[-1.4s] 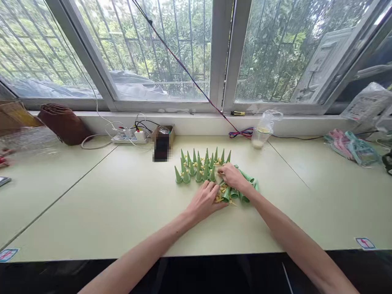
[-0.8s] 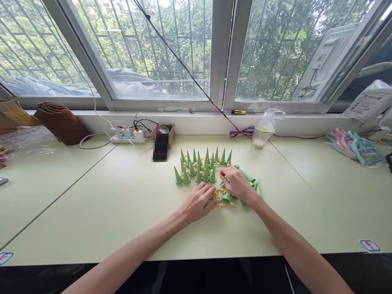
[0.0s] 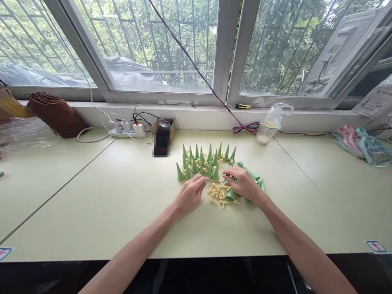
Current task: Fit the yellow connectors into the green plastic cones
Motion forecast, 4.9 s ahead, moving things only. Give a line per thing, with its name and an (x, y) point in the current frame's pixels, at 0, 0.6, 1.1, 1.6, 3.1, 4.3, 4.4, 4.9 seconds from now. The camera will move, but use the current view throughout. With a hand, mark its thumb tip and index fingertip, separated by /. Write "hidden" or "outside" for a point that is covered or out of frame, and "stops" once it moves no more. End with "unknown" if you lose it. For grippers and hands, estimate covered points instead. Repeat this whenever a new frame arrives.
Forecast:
green plastic cone: (231, 194) (231, 193) (224, 193) (206, 184) (200, 179) stops
left hand: (206, 183)/(211, 183) (209, 185)/(208, 189) (206, 180)/(202, 192) (213, 186)/(204, 198) (204, 180)/(203, 182) (203, 176)/(203, 175) stops
right hand: (225, 175)/(222, 178) (229, 203)/(222, 197) (221, 201)/(219, 192) (203, 210)/(197, 210) (209, 191)/(211, 194) (212, 189)/(209, 193) (212, 190)/(209, 193) (214, 185)/(207, 187)

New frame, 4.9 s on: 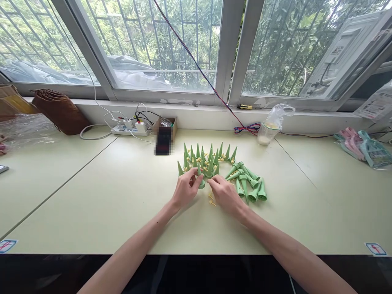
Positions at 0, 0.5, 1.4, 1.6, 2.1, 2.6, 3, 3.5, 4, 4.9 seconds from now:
left hand: (203, 176)/(203, 174) (204, 175)/(205, 173) (203, 173)/(206, 175) (203, 172)/(206, 174) (203, 172)/(206, 174) (208, 177)/(207, 175) (210, 182)/(208, 176) (210, 182)/(208, 178) (210, 185)/(209, 182) (208, 182)/(207, 178)
right hand: (214, 184)/(208, 186) (218, 177)/(211, 177) (215, 180)/(208, 181) (214, 181)/(208, 181) (214, 182)/(207, 181) (214, 181)/(208, 181) (215, 180)/(209, 180) (213, 182)/(209, 182) (214, 184)/(212, 185) (214, 186)/(208, 184)

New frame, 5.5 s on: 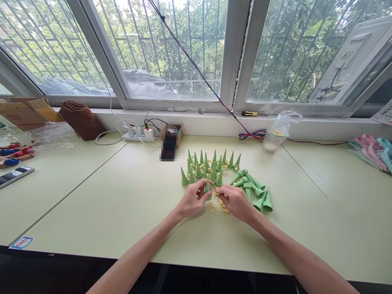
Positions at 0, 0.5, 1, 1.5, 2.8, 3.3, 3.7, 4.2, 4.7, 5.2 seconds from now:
right hand: (219, 194)/(215, 197) (220, 191)/(217, 193) (220, 192)/(217, 194) (219, 192)/(217, 195) (218, 191)/(215, 189) (219, 191)/(219, 197) (219, 190)/(221, 199) (217, 194)/(214, 190) (217, 194)/(215, 192) (219, 193)/(220, 199)

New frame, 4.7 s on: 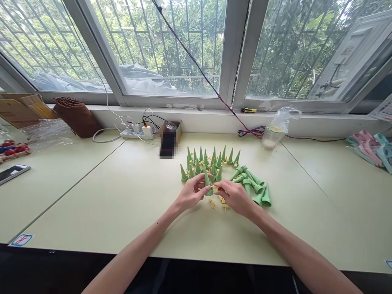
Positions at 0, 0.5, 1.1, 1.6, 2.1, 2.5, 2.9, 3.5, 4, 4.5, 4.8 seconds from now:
right hand: (216, 190)/(214, 188) (218, 189)/(219, 195) (216, 189)/(215, 188) (217, 188)/(217, 191) (218, 187)/(220, 193) (218, 187)/(221, 196) (217, 188)/(216, 192) (218, 187)/(217, 191) (218, 187)/(222, 196) (219, 186)/(227, 197) (217, 187)/(217, 191)

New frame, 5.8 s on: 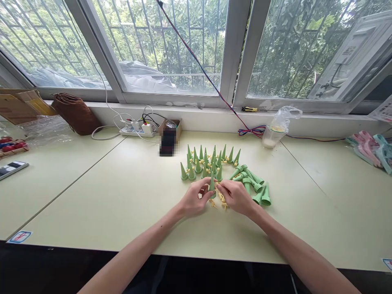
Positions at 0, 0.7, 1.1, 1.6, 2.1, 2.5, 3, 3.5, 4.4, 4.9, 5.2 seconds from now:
left hand: (214, 191)/(218, 183) (214, 187)/(215, 179) (214, 189)/(215, 180) (214, 188)/(215, 179) (212, 182)/(212, 176) (213, 183)/(213, 176) (213, 184)/(215, 178) (214, 185)/(215, 179) (214, 188)/(216, 179) (215, 190)/(218, 180) (215, 186)/(215, 178)
right hand: (219, 185)/(225, 196) (218, 187)/(215, 187) (218, 187)/(216, 190) (218, 187)/(220, 195) (215, 190)/(212, 184) (216, 189)/(212, 186) (218, 189)/(212, 189) (216, 191)/(213, 193) (216, 191)/(217, 195) (217, 188)/(224, 199) (215, 189)/(216, 190)

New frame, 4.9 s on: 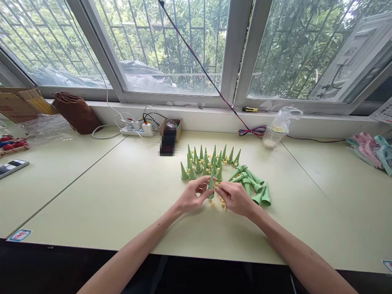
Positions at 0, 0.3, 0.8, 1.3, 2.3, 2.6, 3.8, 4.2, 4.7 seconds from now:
right hand: (217, 189)/(224, 199) (215, 189)/(216, 190) (216, 188)/(217, 191) (217, 187)/(219, 193) (218, 186)/(219, 192) (218, 186)/(218, 192) (214, 190)/(215, 186) (215, 189)/(217, 190) (218, 186)/(225, 197)

